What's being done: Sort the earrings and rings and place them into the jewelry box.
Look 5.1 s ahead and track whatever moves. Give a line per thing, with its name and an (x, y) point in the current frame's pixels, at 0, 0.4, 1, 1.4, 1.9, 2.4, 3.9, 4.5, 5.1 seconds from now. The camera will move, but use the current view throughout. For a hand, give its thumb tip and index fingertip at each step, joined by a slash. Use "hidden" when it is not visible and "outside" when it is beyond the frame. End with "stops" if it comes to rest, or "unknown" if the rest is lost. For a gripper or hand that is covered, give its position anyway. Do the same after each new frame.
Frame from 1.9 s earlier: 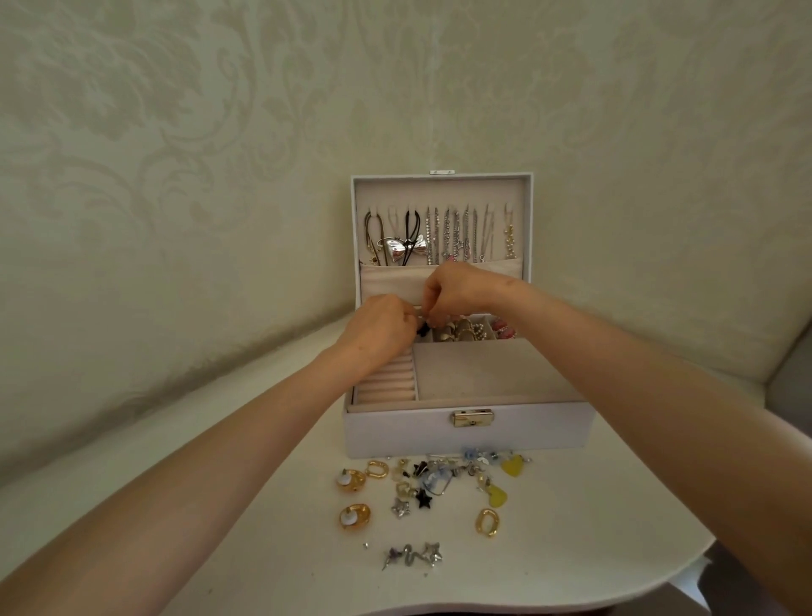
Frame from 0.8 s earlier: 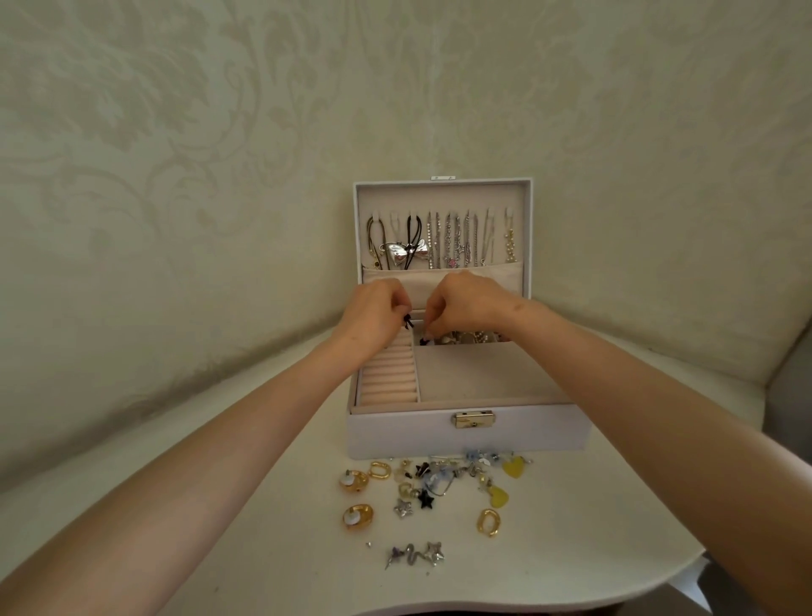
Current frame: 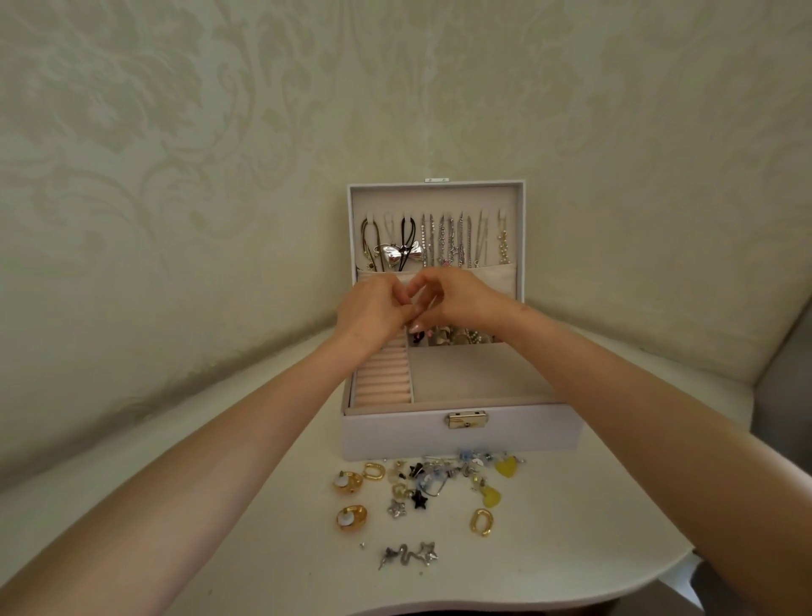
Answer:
black and pink earring: (414, 305) (420, 319) (422, 333) (420, 336) (419, 337) (419, 336) (421, 337) (428, 335) (435, 330)
left hand: (419, 304)/(409, 305) (425, 333)/(413, 317) (414, 336)/(418, 335) (410, 332)/(416, 331) (394, 323)/(407, 311) (398, 325)/(401, 305) (401, 335)/(429, 322) (395, 336)/(427, 323) (396, 334)/(425, 316)
right hand: (417, 333)/(408, 304) (427, 326)/(424, 319) (445, 332)/(425, 327) (441, 335)/(426, 339) (429, 322)/(425, 322) (419, 322)/(424, 325) (416, 341)/(421, 319) (446, 317)/(440, 325) (443, 320)/(437, 322)

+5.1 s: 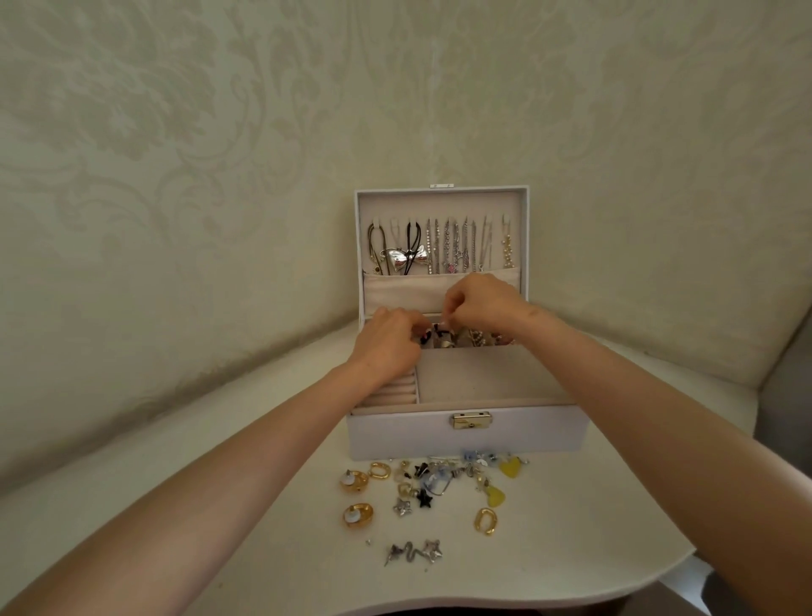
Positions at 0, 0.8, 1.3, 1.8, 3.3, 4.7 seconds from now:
beige tray cover panel: (488, 377) (488, 377) (488, 377) (488, 377) (488, 377) (429, 322)
black and pink earring: (440, 333) (425, 305) (428, 321) (426, 334) (427, 338) (434, 333)
left hand: (402, 336)/(430, 319) (424, 302)/(421, 297) (427, 319)/(423, 319) (421, 327)/(421, 328) (401, 326)/(427, 325) (446, 442)/(463, 389)
right hand: (448, 322)/(442, 325) (433, 317)/(428, 296) (450, 333)/(434, 308) (446, 337)/(434, 324) (448, 332)/(428, 322) (549, 310)/(545, 308)

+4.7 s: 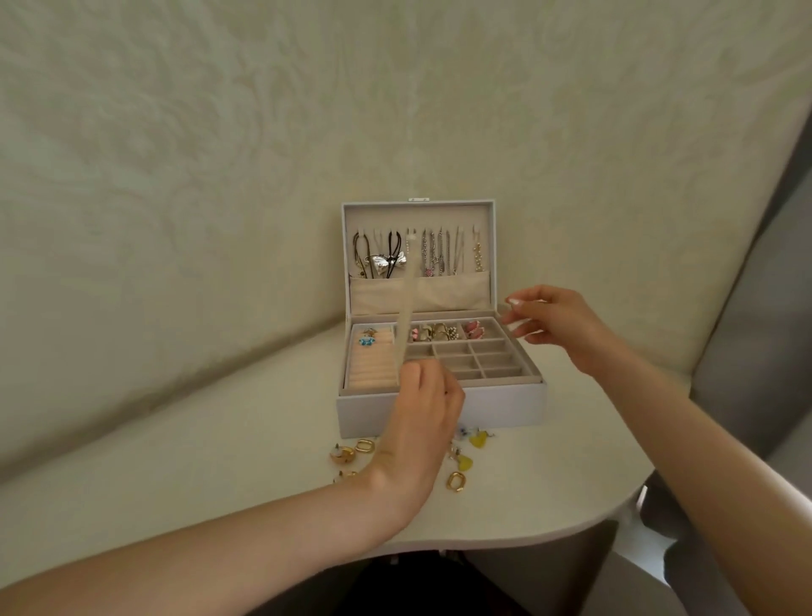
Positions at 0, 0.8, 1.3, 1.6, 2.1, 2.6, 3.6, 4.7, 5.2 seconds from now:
beige tray cover panel: (406, 311) (322, 338) (339, 328) stops
yellow heart earring: (478, 439) (478, 439) (481, 431) (485, 387) (490, 332) hidden hidden hidden hidden
gold oval hoop earring: (457, 481) (457, 481) (457, 481) (457, 481) (457, 481) (457, 481) (464, 319) (453, 338) (453, 338)
gold oval hoop earring: (365, 446) (365, 446) (365, 446) (365, 446) (365, 446) (365, 446) (437, 322) hidden hidden
left hand: (423, 418)/(438, 373) (423, 380)/(418, 358) (478, 457)/(474, 441) (478, 441)/(470, 431) (478, 325)/(478, 321) (439, 382)/(433, 375) (441, 315)/(435, 315) (387, 436)/(391, 426) (393, 448)/(384, 432)
right hand: (511, 305)/(508, 304) (478, 432)/(473, 420) (480, 436)/(488, 431) (486, 404)/(497, 398) (486, 331)/(483, 323) (451, 421)/(444, 418) (461, 322)/(469, 317) (405, 448)/(399, 439) (393, 474)/(389, 457)

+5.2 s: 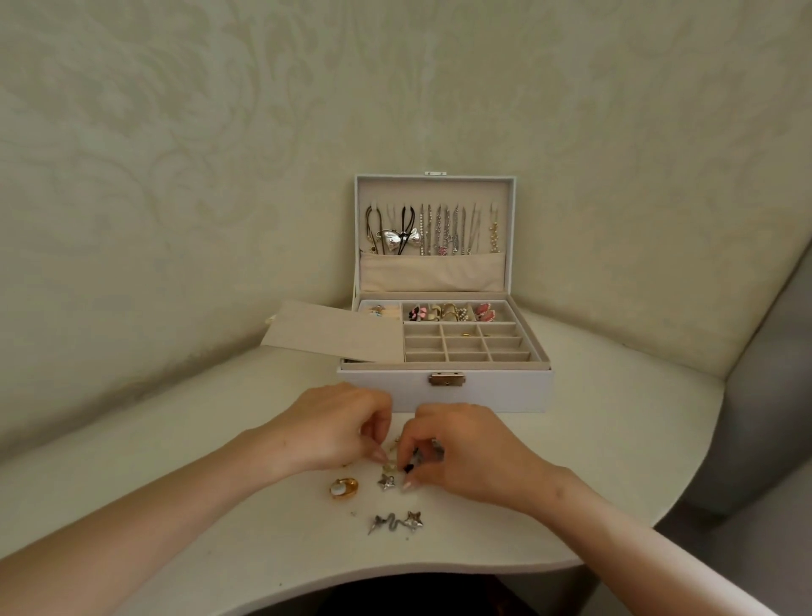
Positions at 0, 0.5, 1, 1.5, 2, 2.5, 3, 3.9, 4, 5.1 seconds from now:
silver star earring: (387, 481) (393, 466) (399, 405) (411, 332) stops
silver star earring: (414, 519) (412, 512) (420, 454) (421, 333) hidden hidden hidden hidden hidden hidden
black star earring: (409, 469) (409, 469) (409, 469) (409, 469) (409, 469) (448, 473) (478, 403) (459, 316) (447, 313) (429, 347)
black star earring: (414, 445) (414, 445) (414, 445) (414, 445) (414, 445) (414, 445) (428, 442) (428, 345) (428, 345) hidden
blue crystal dangle earring: (435, 453) (435, 453) (435, 453) (435, 453) (435, 453) (435, 453) (435, 453) (435, 453) (435, 453) (450, 446)
silver snake earring: (387, 522) (387, 522) (387, 522) (387, 522) (387, 522) (391, 501) stops
left hand: (396, 453)/(387, 435) (401, 459)/(394, 447) (411, 399)/(405, 399) (421, 313)/(419, 310) (390, 555)/(400, 503) (421, 482)/(406, 456) (431, 439)/(433, 423) (431, 328)/(426, 312) (422, 309)/(417, 294) (455, 437)/(448, 434)
right hand: (395, 483)/(391, 463) (388, 504)/(394, 490) (418, 458)/(418, 457) (432, 312)/(434, 310) (422, 476)/(407, 458) (442, 481)/(440, 470) (472, 413)/(480, 408) (455, 326)/(462, 315) (443, 322)/(447, 312) (480, 419)/(475, 417)

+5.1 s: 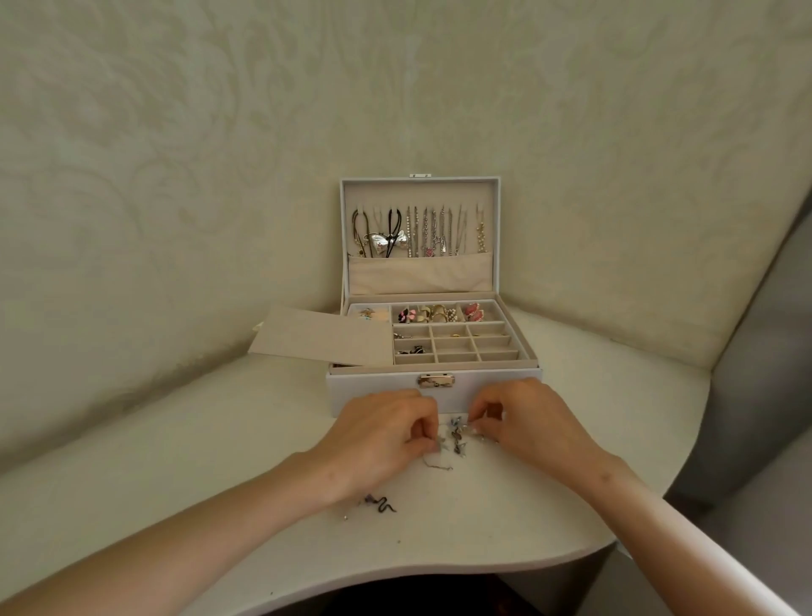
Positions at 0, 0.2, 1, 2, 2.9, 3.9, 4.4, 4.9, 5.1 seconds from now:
blue crystal dangle earring: (438, 447) (435, 398) (453, 327) (449, 348) stops
blue crystal dangle earring: (466, 424) (467, 407) (467, 328) (461, 348) stops
pearl gold earring: hidden hidden (460, 426) (460, 426) (460, 426) (468, 425) (499, 378) (503, 333) (503, 336)
pearl gold earring: (383, 446) (383, 446) (383, 446) (383, 446) (390, 457) (430, 421) (450, 403) (485, 324) hidden
left hand: (445, 438)/(438, 435) (445, 393)/(433, 398) (440, 317)/(449, 318) (363, 420)/(388, 415) (399, 465)/(398, 451) (457, 419)/(459, 415) (457, 393)/(456, 389) (494, 333)/(487, 324) (479, 326)/(477, 319)
right hand: (471, 419)/(465, 417) (476, 407)/(474, 410) (471, 329)/(470, 326) (445, 444)/(425, 437) (465, 404)/(447, 398) (473, 421)/(464, 417) (500, 378)/(500, 380) (500, 327)/(502, 326) (506, 322)/(505, 322)

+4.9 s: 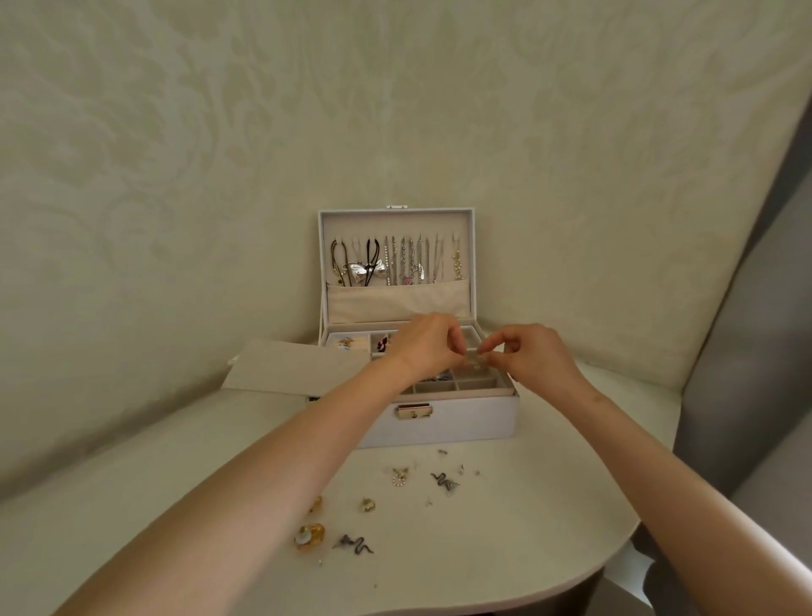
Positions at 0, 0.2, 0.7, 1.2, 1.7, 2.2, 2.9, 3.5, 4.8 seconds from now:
small gold ornate earring: (367, 504) (367, 504) (367, 504) (404, 456) (466, 365) hidden hidden hidden hidden
small gold ornate earring: (400, 476) (400, 476) (395, 476) (425, 437) (487, 366) hidden hidden hidden hidden
silver snake earring: (354, 545) (354, 545) (354, 545) (354, 545) (354, 545) (354, 545) (384, 486) hidden hidden
silver snake earring: (444, 481) (444, 481) (444, 481) (444, 481) (444, 481) (441, 479) (457, 462) hidden hidden
amber and white earring: (315, 505) (315, 505) (315, 505) (315, 505) (315, 505) (315, 505) (315, 505) (315, 505) (415, 373)
amber and white earring: (310, 536) (310, 536) (310, 536) (310, 536) (310, 536) (310, 536) (310, 536) (310, 536) (387, 387)
left hand: (471, 360)/(464, 352) (457, 355)/(453, 348) (357, 488)/(365, 465) (417, 451)/(410, 443) (473, 367)/(468, 354) (421, 487)/(417, 463) (395, 486)/(389, 471) (419, 366)/(416, 347) (391, 386)/(398, 389)
right hand: (478, 354)/(479, 354) (483, 350)/(481, 349) (386, 470)/(384, 455) (425, 435)/(429, 435) (490, 368)/(486, 361) (439, 491)/(440, 477) (454, 455)/(450, 458) (444, 369)/(445, 358) (417, 377)/(410, 362)

